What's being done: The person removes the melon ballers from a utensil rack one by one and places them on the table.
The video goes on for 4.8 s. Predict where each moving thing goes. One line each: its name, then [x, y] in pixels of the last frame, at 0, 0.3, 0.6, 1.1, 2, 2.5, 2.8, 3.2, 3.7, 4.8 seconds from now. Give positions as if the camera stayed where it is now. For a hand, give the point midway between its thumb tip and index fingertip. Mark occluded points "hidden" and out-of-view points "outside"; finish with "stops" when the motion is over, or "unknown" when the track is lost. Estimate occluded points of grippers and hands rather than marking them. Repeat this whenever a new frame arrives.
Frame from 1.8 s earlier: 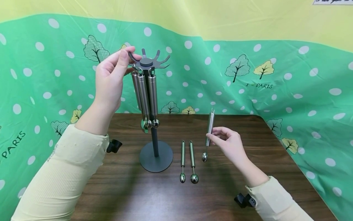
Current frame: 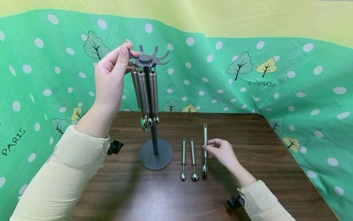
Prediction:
small oval steel melon baller: [205, 148] [205, 151] [204, 154] [203, 158] [202, 160] stops
right hand: [211, 146] [210, 149] [209, 151] [208, 155] [208, 157] [207, 157] [207, 157] [207, 156] [208, 156] [201, 143]

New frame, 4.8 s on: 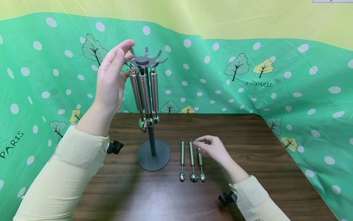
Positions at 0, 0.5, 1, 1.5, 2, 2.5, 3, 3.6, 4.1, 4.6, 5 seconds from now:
small steel melon baller: [154, 97] [154, 97] [154, 97] [154, 97] [154, 97] [156, 96] [160, 95] [174, 90] [190, 100] [201, 116] [205, 127]
left hand: [132, 44] [134, 47] [135, 48] [134, 48] [134, 49] [134, 51] [135, 51] [139, 53] [140, 54] stops
right hand: [200, 143] [191, 134] [183, 125] [178, 114] [167, 105] [162, 102] [166, 103] [178, 99] [193, 108] [205, 121] [210, 131]

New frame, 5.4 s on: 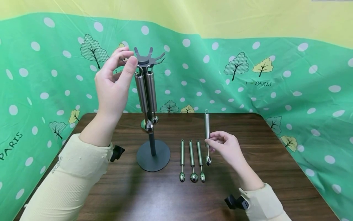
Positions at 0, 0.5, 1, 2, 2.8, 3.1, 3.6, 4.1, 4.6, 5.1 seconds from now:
small steel melon baller: [208, 137] [211, 146] [211, 154] [210, 160] [208, 160] [208, 161] [209, 161] [212, 162] stops
left hand: [138, 56] [138, 57] [138, 56] [139, 57] [139, 57] [139, 57] [140, 56] [135, 52] [131, 49] [127, 48]
right hand: [213, 139] [217, 148] [217, 154] [216, 160] [214, 161] [214, 160] [215, 157] [216, 141] [208, 133] [196, 125]

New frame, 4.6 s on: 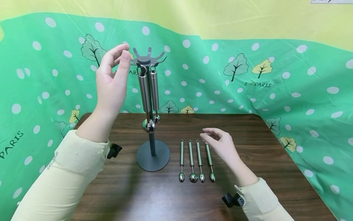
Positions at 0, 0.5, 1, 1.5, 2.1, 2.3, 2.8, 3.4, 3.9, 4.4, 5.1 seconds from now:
small steel melon baller: [155, 96] [155, 96] [155, 96] [155, 96] [156, 98] [156, 98] [159, 97] [168, 93] [185, 96] [187, 108] [207, 122]
right hand: [208, 133] [196, 125] [182, 117] [167, 108] [161, 106] [159, 106] [163, 104] [171, 102] [188, 104] [198, 113] [215, 126]

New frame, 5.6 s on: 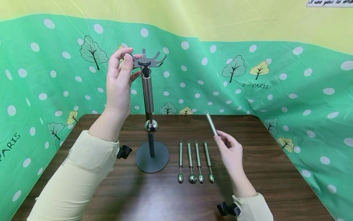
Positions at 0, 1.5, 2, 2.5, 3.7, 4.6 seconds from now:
small steel melon baller: [215, 132] [217, 154] [216, 156] [215, 158] [218, 159] [219, 165]
right hand: [222, 134] [224, 151] [224, 155] [224, 157] [225, 159] [225, 154]

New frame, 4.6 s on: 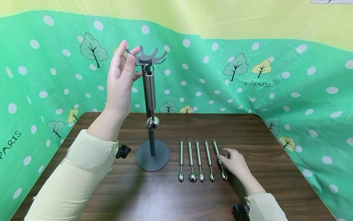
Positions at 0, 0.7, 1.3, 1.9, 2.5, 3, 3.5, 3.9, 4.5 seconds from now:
large steel melon baller: [151, 97] [151, 97] [151, 97] [151, 97] [154, 98] [154, 100] [158, 96] [165, 94] [196, 95]
left hand: [132, 47] [135, 43] [138, 45] [137, 48] [138, 51] [138, 51] [139, 51] [137, 48] [136, 49]
right hand: [227, 153] [209, 139] [191, 128] [170, 109] [160, 102] [158, 107] [161, 105] [169, 103] [200, 102]

